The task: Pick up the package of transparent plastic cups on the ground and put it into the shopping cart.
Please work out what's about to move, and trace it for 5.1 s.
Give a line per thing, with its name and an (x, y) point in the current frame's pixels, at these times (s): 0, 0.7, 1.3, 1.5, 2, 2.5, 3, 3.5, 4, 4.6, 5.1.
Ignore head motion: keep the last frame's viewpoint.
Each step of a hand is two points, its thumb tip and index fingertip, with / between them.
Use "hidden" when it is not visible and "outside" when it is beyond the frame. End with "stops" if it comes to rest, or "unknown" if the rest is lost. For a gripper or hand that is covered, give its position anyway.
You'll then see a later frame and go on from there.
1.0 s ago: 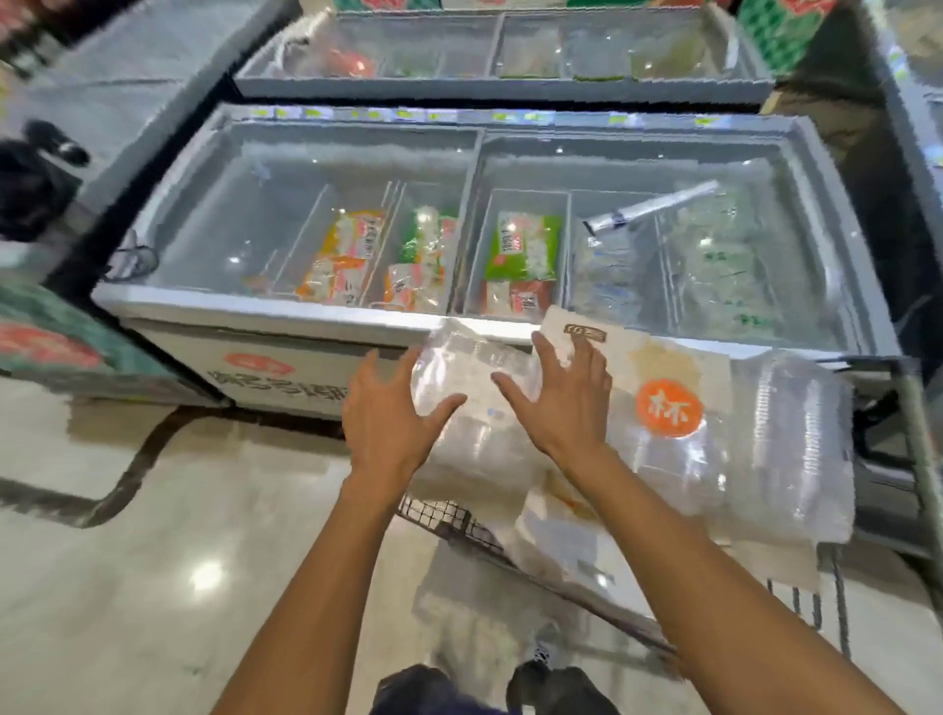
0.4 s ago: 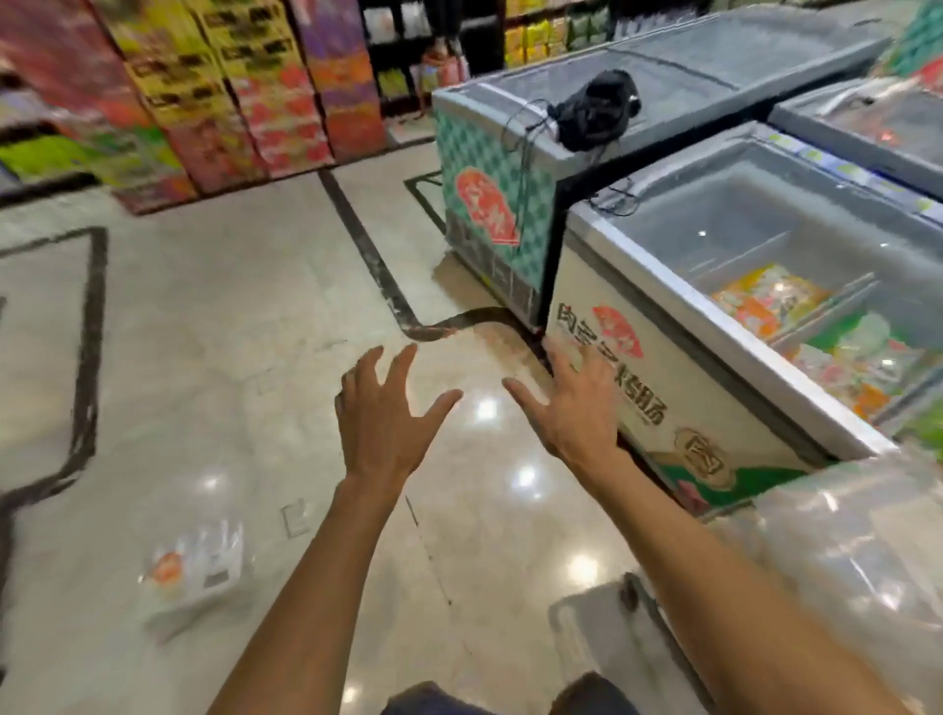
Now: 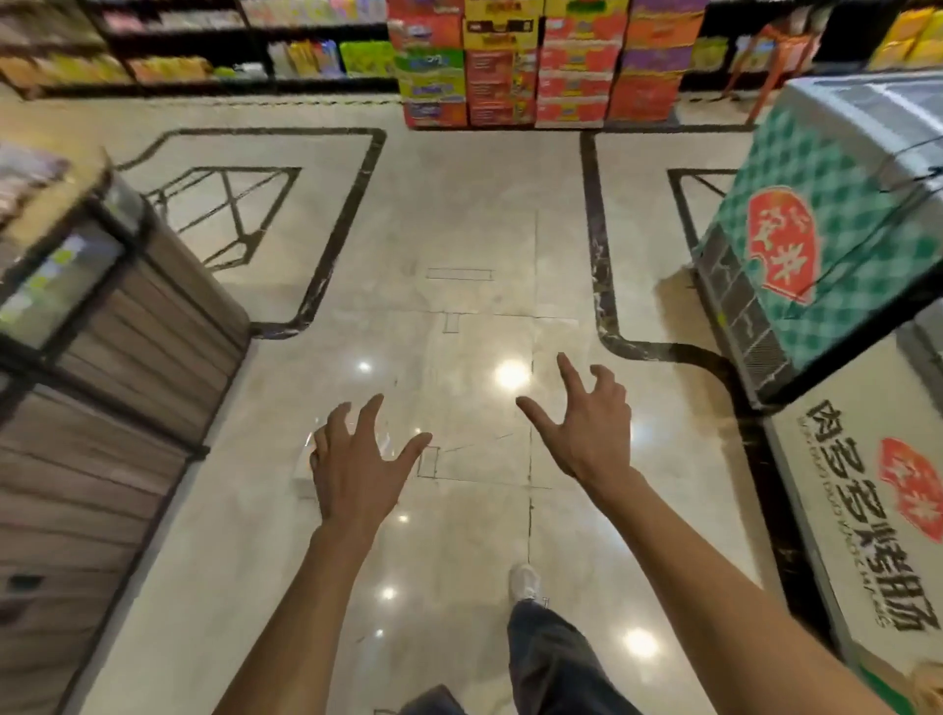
package of transparent plastic cups with orange label: (346, 455) (346, 455) (346, 455) (346, 455) (348, 451) (359, 388) (338, 269) (413, 330) (717, 708) outside hidden
left hand: (428, 431)/(377, 394) (266, 372)/(235, 360) (315, 424)/(304, 411) (332, 447)/(322, 427) (340, 448)/(326, 423) (349, 380)/(334, 354) (322, 246)/(324, 205) (401, 292)/(433, 217) outside/(830, 552) outside unknown
right hand: (522, 395)/(564, 357) (320, 351)/(359, 327) (331, 436)/(358, 421) (343, 450)/(372, 435) (347, 446)/(380, 428) (359, 374)/(398, 359) (338, 248)/(407, 235) (427, 309)/(533, 333) outside unknown

